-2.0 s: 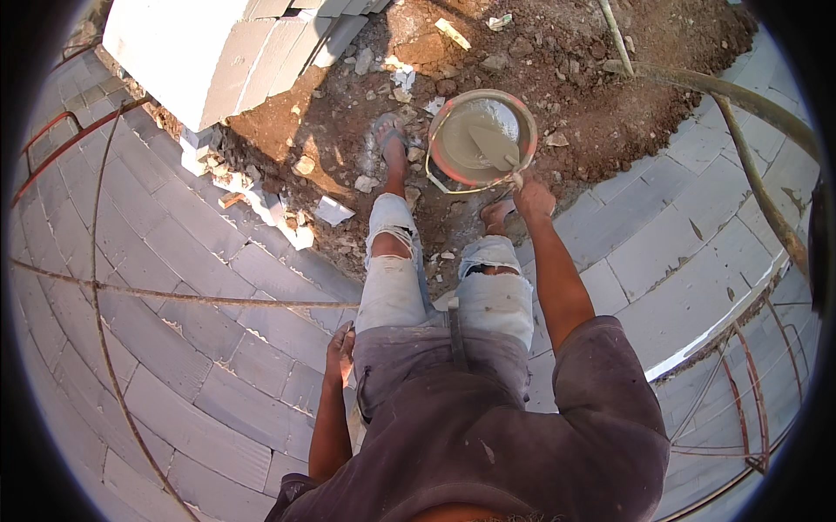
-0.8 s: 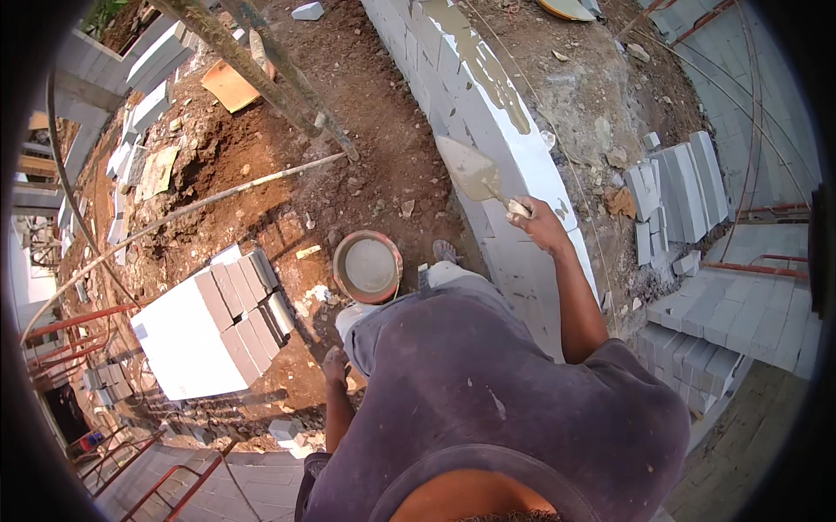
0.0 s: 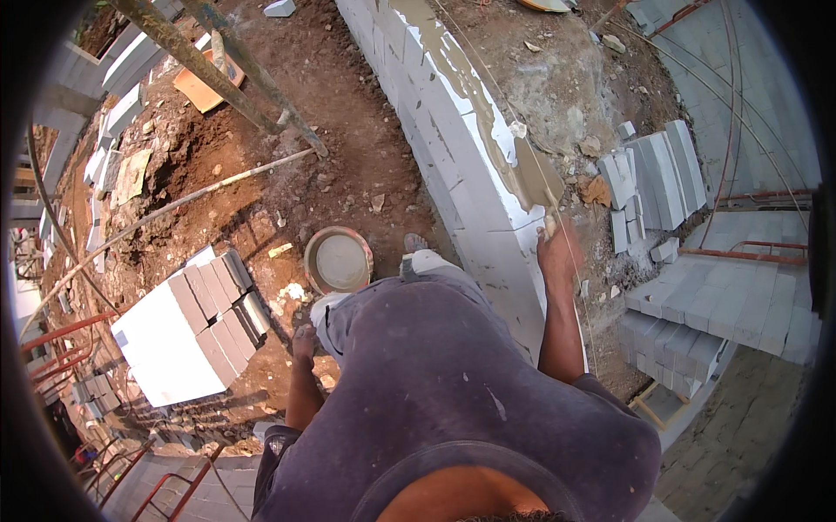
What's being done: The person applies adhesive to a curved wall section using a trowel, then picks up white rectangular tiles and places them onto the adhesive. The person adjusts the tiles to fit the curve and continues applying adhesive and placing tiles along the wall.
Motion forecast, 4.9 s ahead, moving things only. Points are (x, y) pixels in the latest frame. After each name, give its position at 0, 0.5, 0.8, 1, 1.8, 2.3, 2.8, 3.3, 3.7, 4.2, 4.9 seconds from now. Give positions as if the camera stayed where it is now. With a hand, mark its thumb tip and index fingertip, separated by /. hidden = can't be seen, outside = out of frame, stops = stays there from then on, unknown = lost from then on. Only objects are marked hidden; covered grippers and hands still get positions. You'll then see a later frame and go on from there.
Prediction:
metal trowel with wooden handle: (539, 189) (513, 121) (402, 178) (360, 251) (364, 254) (498, 210) (552, 253) (555, 224) (555, 229) (549, 244) (366, 271)
left hand: (310, 324)/(314, 324) (317, 336)/(319, 333) (339, 367)/(344, 366) (367, 392)/(369, 390) (325, 409)/(327, 405) (243, 369)/(246, 365) (273, 345)/(275, 352) (269, 328)/(274, 329) (278, 357)/(280, 357) (283, 348)/(288, 349) (263, 419)/(272, 417)
right hand: (542, 230)/(555, 218) (515, 162)/(531, 149) (434, 214)/(436, 196) (389, 251)/(384, 240) (398, 259)/(394, 251) (509, 263)/(511, 254) (557, 295)/(568, 286) (561, 268)/(565, 259) (561, 277)/(565, 265) (542, 295)/(556, 288) (388, 290)/(390, 280)

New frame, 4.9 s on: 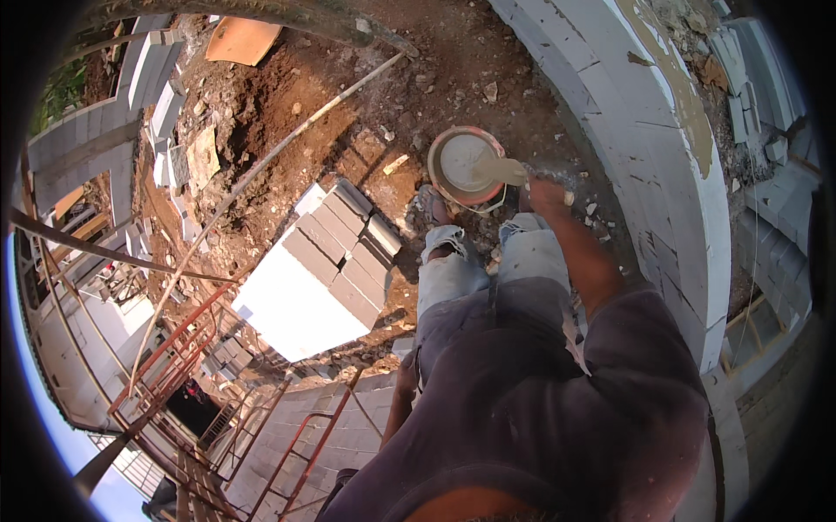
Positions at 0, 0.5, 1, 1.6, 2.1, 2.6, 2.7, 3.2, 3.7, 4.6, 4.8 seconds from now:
metal trowel with wooden handle: (507, 172) (484, 180) (494, 182) (661, 151) (703, 210) (708, 179) (711, 173) (706, 174) (532, 152) (485, 186) (485, 186)
left hand: (414, 354)/(422, 348) (379, 374)/(385, 374) (390, 335)/(392, 329) (409, 258)/(412, 250) (410, 232)/(409, 224) (413, 232)/(413, 224) (417, 236)/(416, 227) (423, 253)/(429, 251) (436, 291)/(434, 285) (371, 333)/(383, 320) (362, 328)/(373, 311)
right hand: (535, 191)/(534, 179) (485, 184)/(488, 180) (525, 202)/(525, 189) (691, 232)/(694, 216) (715, 276)/(726, 267) (723, 246)/(731, 237) (725, 240)/(730, 230) (716, 242)/(724, 232) (554, 194)/(557, 171) (360, 276)/(359, 253) (346, 285)/(354, 256)

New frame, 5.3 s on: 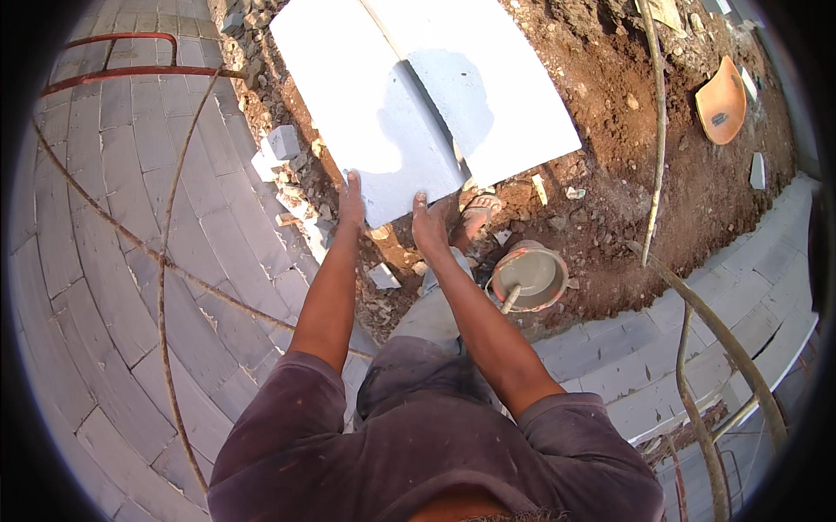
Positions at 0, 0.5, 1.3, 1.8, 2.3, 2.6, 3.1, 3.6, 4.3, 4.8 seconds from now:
white rectangular concrete block: (367, 115) (377, 124) (363, 113) (359, 124) (393, 261) (420, 414) (418, 440) (427, 393) (485, 297) (480, 279)
left hand: (351, 172)/(352, 176) (367, 171)/(367, 171) (373, 195)/(386, 183) (337, 193)/(365, 188) (362, 304)/(381, 285) (354, 412)/(370, 382) (350, 478)/(364, 446) (365, 399)/(379, 390) (421, 286)/(440, 296) (389, 300)/(392, 289)
right hand: (417, 193)/(450, 194) (530, 195)/(548, 186) (430, 189)/(465, 169) (417, 170)/(440, 141) (437, 298)/(458, 249) (429, 411)/(460, 352) (433, 479)/(460, 424) (444, 385)/(448, 366) (510, 281)/(499, 286) (505, 296)/(515, 301)

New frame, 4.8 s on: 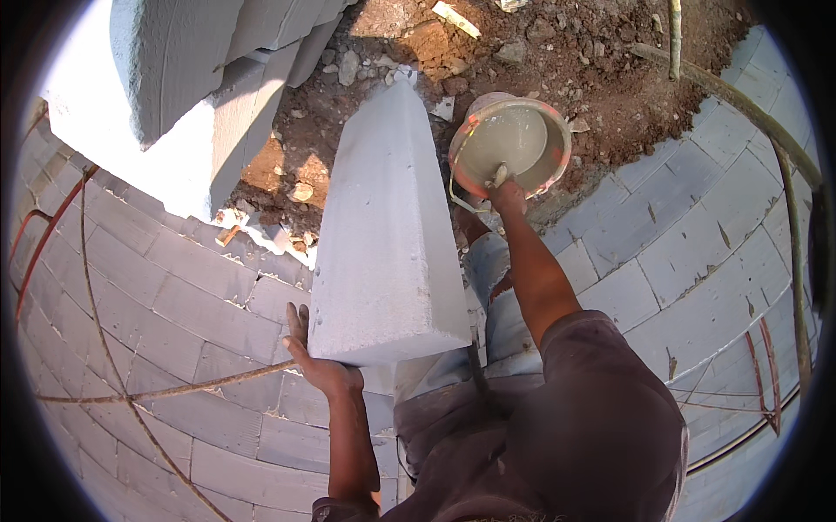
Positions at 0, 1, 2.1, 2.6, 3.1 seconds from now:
metal trowel with wooden handle: (500, 176) (415, 375) (323, 378) (555, 234) hidden
white rectangular concrete block: (387, 235) (346, 263) (303, 309) (303, 309) (337, 249)
left hand: (279, 339)/(291, 304) (248, 231)/(278, 204) (215, 305)/(229, 228) (211, 311)/(226, 238) (257, 270)/(280, 225)
right hand: (490, 187)/(508, 185) (604, 344)/(597, 320) (536, 347)/(497, 340) (571, 273)/(584, 246) (430, 188)/(396, 136)

